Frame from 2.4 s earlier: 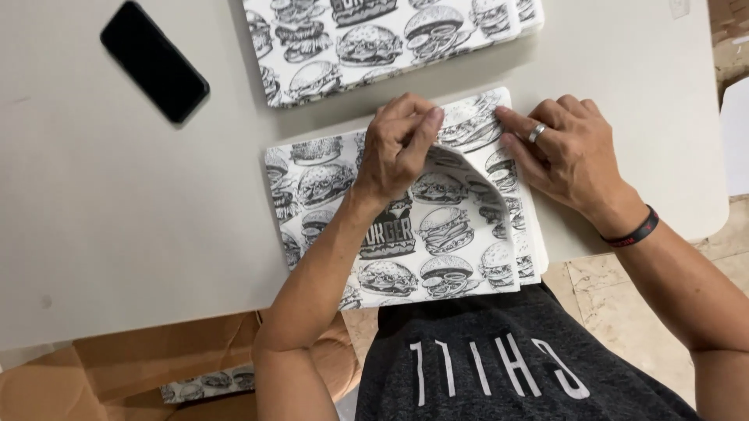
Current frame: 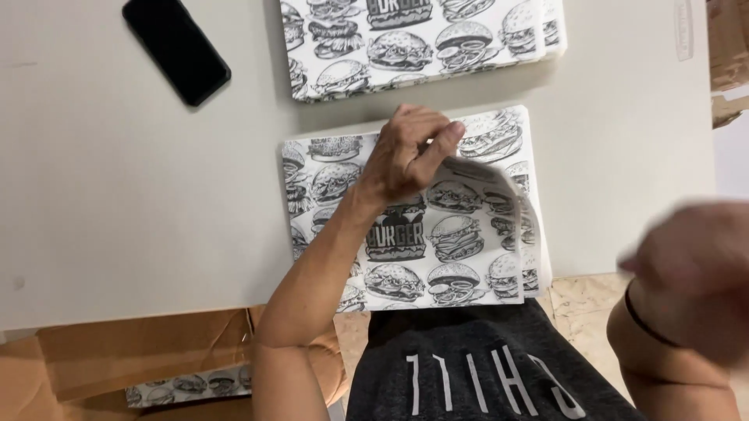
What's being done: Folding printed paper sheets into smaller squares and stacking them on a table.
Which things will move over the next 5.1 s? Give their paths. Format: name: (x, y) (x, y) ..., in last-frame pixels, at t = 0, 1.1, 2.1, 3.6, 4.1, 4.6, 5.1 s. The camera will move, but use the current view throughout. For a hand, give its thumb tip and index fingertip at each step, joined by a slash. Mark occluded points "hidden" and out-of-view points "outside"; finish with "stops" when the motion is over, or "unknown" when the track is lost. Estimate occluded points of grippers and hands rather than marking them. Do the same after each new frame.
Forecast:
left hand: (459, 129)/(442, 160) (464, 161)/(439, 177) (466, 150)/(448, 173) (470, 142)/(459, 138) (468, 145)/(457, 153) (467, 142)/(450, 163) (466, 143)/(451, 162)
right hand: (662, 151)/(648, 136) (531, 151)/(518, 126) (540, 151)/(517, 134) (564, 144)/(529, 128) (538, 160)/(504, 139) (541, 156)/(508, 138) (545, 149)/(515, 136)

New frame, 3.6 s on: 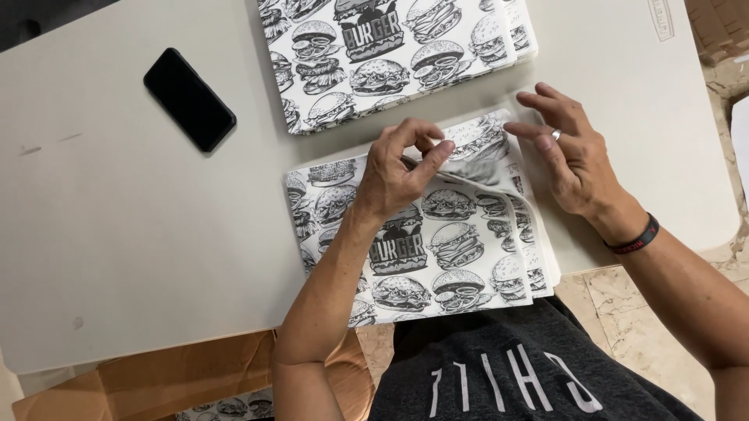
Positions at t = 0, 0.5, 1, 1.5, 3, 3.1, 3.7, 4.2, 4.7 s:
left hand: (449, 151)/(441, 148) (449, 154)/(444, 162) (448, 151)/(438, 172) (447, 152)/(439, 171) (449, 150)/(438, 170) (447, 150)/(436, 168) (450, 154)/(437, 170) (448, 150)/(440, 169) (449, 145)/(430, 170)
right hand: (540, 141)/(507, 130) (518, 160)/(486, 143) (521, 155)/(490, 141) (525, 148)/(498, 139) (522, 153)/(491, 143) (521, 156)/(488, 144) (520, 155)/(490, 144) (528, 145)/(498, 140) (536, 134)/(501, 136)

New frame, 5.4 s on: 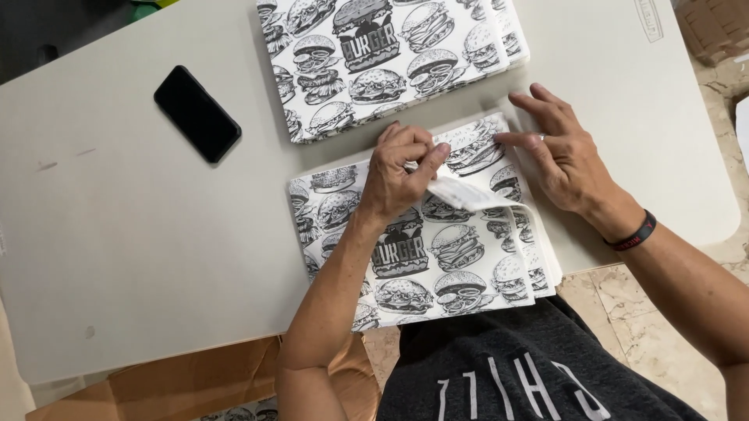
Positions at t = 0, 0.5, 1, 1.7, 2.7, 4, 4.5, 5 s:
left hand: (444, 153)/(436, 171) (441, 149)/(435, 157) (443, 149)/(438, 165) (441, 147)/(440, 168) (439, 144)/(430, 167) (396, 229)/(362, 184) (426, 162)/(447, 142) (419, 151)/(430, 177)
right hand: (527, 141)/(499, 139) (532, 140)/(499, 139) (518, 154)/(484, 149) (516, 154)/(483, 147) (532, 159)/(510, 140) (507, 174)/(504, 176) (504, 194)/(486, 178) (508, 153)/(486, 135)

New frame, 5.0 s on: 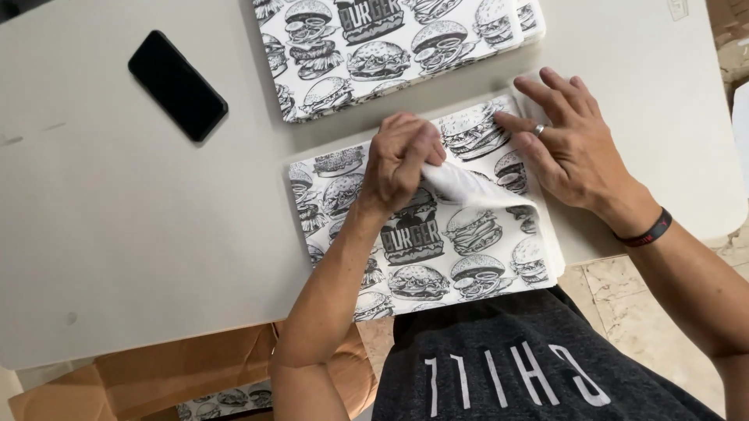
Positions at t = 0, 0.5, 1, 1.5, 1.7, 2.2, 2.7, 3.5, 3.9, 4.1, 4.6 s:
left hand: (428, 137)/(437, 165) (456, 148)/(440, 147) (450, 152)/(446, 153) (448, 151)/(443, 157) (459, 157)/(441, 166) (459, 152)/(447, 160) (445, 143)/(446, 169) (453, 143)/(442, 166) (449, 141)/(442, 147) (451, 142)/(445, 168) (450, 144)/(442, 155)
right hand: (523, 141)/(498, 120) (537, 130)/(508, 108) (529, 139)/(508, 129) (522, 144)/(506, 127) (518, 149)/(496, 130) (523, 152)/(493, 132) (535, 134)/(507, 124) (528, 139)/(501, 128) (548, 123)/(513, 118) (531, 136)/(503, 124) (540, 128)/(509, 121)

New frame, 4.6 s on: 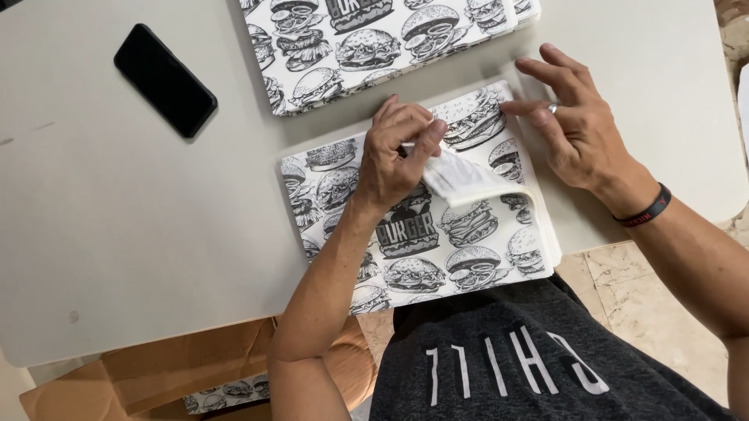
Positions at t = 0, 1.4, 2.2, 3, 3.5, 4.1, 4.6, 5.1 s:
left hand: (443, 134)/(436, 145) (448, 130)/(433, 151) (448, 134)/(432, 148) (444, 133)/(432, 134) (449, 134)/(430, 149) (452, 135)/(438, 128) (455, 145)/(446, 143) (450, 145)/(454, 137)
right hand: (536, 115)/(505, 108) (524, 126)/(496, 112) (524, 130)/(491, 116) (540, 115)/(505, 108) (531, 127)/(499, 110) (499, 137)/(507, 145) (496, 140)/(506, 145) (506, 125)/(509, 134)

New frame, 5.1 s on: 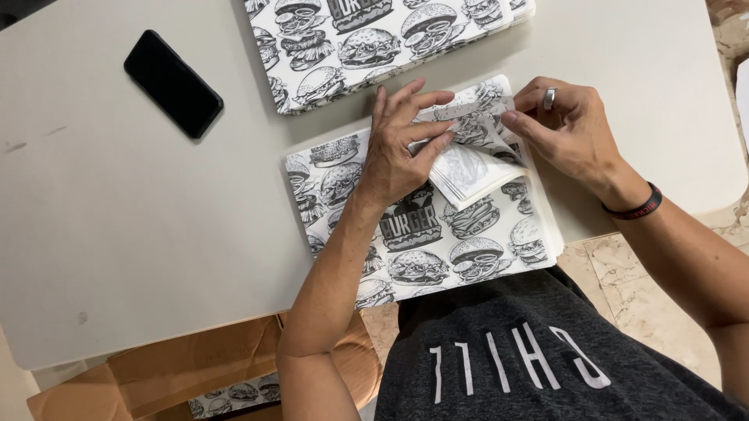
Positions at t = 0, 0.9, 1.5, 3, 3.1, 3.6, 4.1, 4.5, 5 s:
left hand: (450, 139)/(454, 131) (442, 133)/(445, 92) (444, 130)/(434, 150) (439, 125)/(445, 136) (434, 123)/(444, 142) (451, 128)/(438, 149) (441, 125)/(435, 153) (450, 130)/(432, 119) (450, 128)/(433, 140)
right hand: (503, 116)/(507, 125) (499, 146)/(486, 144) (509, 122)/(495, 103) (486, 152)/(511, 125) (493, 147)/(512, 144) (507, 127)/(481, 114) (519, 116)/(498, 109) (528, 114)/(496, 102) (515, 125)/(486, 110)

